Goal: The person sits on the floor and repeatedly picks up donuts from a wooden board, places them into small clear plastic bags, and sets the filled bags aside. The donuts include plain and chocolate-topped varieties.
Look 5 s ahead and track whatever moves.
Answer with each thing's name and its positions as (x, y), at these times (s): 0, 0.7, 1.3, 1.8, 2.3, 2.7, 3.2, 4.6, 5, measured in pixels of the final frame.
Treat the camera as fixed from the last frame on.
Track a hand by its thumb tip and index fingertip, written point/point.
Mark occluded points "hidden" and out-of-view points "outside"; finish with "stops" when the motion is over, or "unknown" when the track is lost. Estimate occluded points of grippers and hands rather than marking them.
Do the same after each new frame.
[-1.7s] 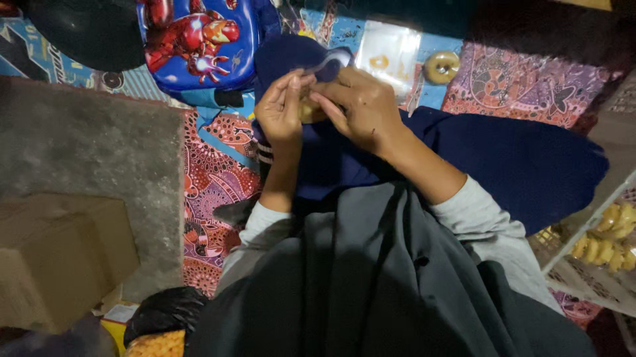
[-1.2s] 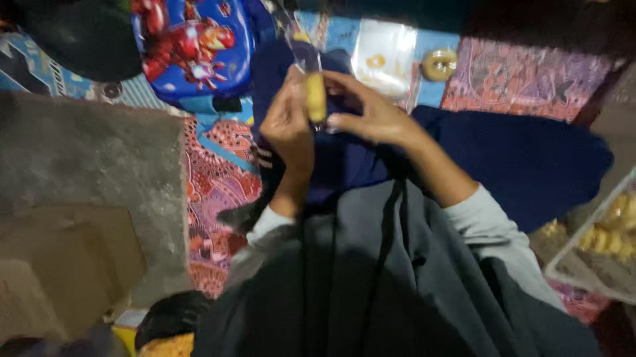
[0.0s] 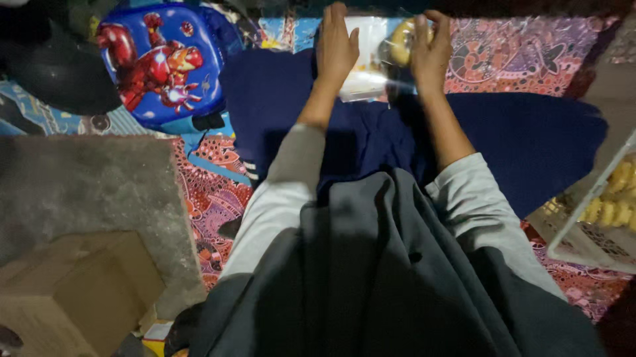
donut in clear bag: (402, 43) (422, 35) stops
clear bag with yellow logo: hidden (361, 22) outside outside outside outside outside outside outside
left hand: (353, 34)/(343, 12) (341, 14)/outside outside outside outside outside outside outside outside
right hand: (412, 28)/(423, 18) (375, 29)/outside unknown

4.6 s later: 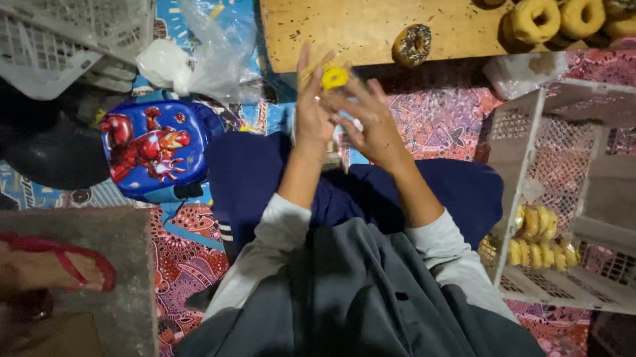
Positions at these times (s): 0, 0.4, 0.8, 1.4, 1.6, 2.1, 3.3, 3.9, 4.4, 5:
chocolate sprinkle donut: (412, 45) (399, 45) (323, 87) (259, 177) (238, 195) (245, 188) (288, 158) (373, 128) (440, 152) hidden
clear bag with yellow logo: (335, 79) (309, 78) (310, 79) (265, 172) (250, 186) (257, 179) (289, 159) (369, 132) (428, 156) hidden
left hand: (321, 79)/(311, 58) (272, 68)/(294, 65) (272, 74)/(293, 52) (251, 174)/(254, 166) (231, 179)/(239, 173) (240, 181)/(246, 176) (276, 170)/(277, 170) (361, 133)/(355, 141) (401, 155)/(404, 145) (303, 127)/(303, 115)
right hand: (339, 118)/(338, 96) (382, 59)/(415, 40) (324, 111)/(340, 75) (276, 173)/(281, 162) (251, 191)/(253, 187) (275, 149)/(264, 126) (305, 158)/(311, 148) (364, 123)/(385, 107) (418, 167)/(429, 129) (547, 222)/(564, 217)

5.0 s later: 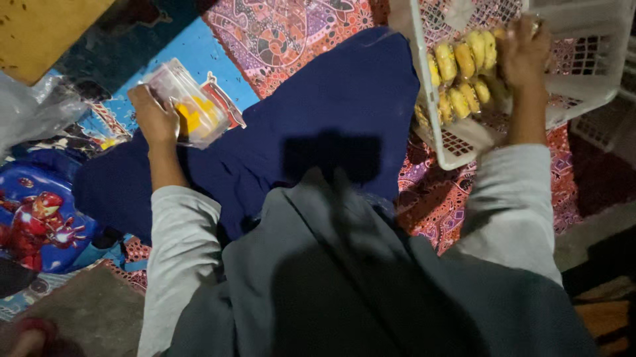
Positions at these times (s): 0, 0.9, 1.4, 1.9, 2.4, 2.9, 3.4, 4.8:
chocolate sprinkle donut: hidden hidden hidden outside outside outside (86, 225) (183, 214)
clear bag with yellow logo: (184, 107) (146, 140) (65, 78) outside outside outside (85, 218) (174, 206)
left hand: (164, 99)/(150, 88) (142, 126)/(86, 109) (130, 122)/(37, 115) outside outside outside (89, 227)/(91, 219) (143, 206)/(154, 195)
right hand: (502, 36)/(524, 15) (170, 111)/(158, 106) (129, 97)/(97, 73) outside outside (5, 134)/outside (110, 200)/(109, 191) (161, 174)/(161, 174)

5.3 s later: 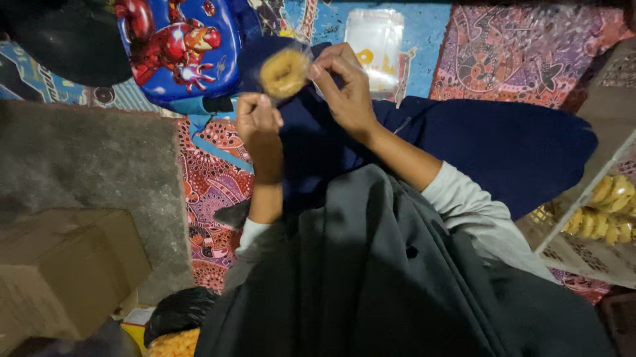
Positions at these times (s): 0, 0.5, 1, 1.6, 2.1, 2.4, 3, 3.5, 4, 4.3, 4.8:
chocolate sprinkle donut: (284, 73) (419, 61) (438, 51) stops
clear bag with yellow logo: (284, 72) (417, 61) (437, 51) stops
chocolate sprinkle donut: hidden hidden hidden hidden hidden hidden outside outside outside outside (369, 42)
clear bag with yellow logo: hidden hidden (398, 38) outside outside outside outside outside outside outside outside
left hand: (264, 99)/(267, 104) (381, 48)/(381, 23) (390, 15)/outside (411, 22)/(414, 23) outside outside outside outside outside outside outside
right hand: (320, 79)/(321, 80) (436, 43)/(448, 32) (405, 16)/(404, 3) (424, 1)/outside outside unknown

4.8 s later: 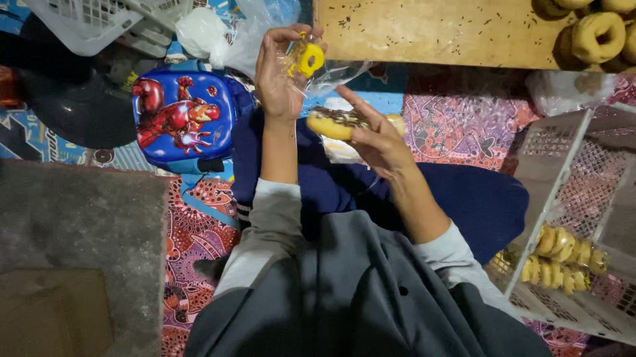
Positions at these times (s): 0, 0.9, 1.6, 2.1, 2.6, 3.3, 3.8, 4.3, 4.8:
chocolate sprinkle donut: (338, 123) (367, 137) (356, 100) (353, 87) (359, 74) (286, 163) (277, 172) (278, 173) (284, 182)
clear bag with yellow logo: (313, 62) (314, 62) (335, 77) (340, 68) (351, 65) (286, 156) (275, 170) (276, 165) (283, 174)
left hand: (264, 39)/(293, 38) (281, 44)/(300, 48) (300, 54)/(321, 39) (313, 69)/(331, 58) (375, 108)/(334, 67) (268, 151)/(278, 146) (266, 158)/(268, 149) (249, 157)/(253, 147) (268, 160)/(280, 162)
right hand: (352, 131)/(336, 94) (384, 153)/(369, 122) (352, 125)/(369, 92) (352, 112)/(364, 79) (358, 97)/(372, 64) (299, 150)/(297, 145) (281, 137)/(266, 118) (289, 167)/(283, 155) (290, 127)/(285, 131)

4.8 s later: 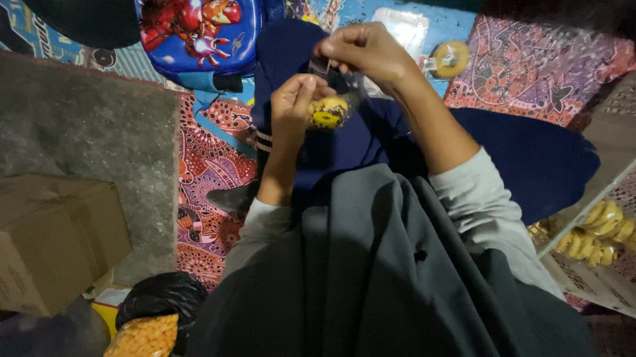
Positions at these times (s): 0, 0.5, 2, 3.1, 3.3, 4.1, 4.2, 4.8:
chocolate sprinkle donut: (327, 112) (317, 107) hidden (548, 21) stops
clear bag with yellow logo: (327, 102) (317, 98) hidden (548, 21) stops
clear bag with yellow logo: hidden hidden (431, 23) (447, 8) outside outside outside outside
left hand: (308, 80)/(321, 85) (282, 73)/(291, 74) outside outside outside outside outside outside
right hand: (341, 39)/(333, 43) (338, 84)/(337, 81) (458, 11)/outside outside outside outside outside outside

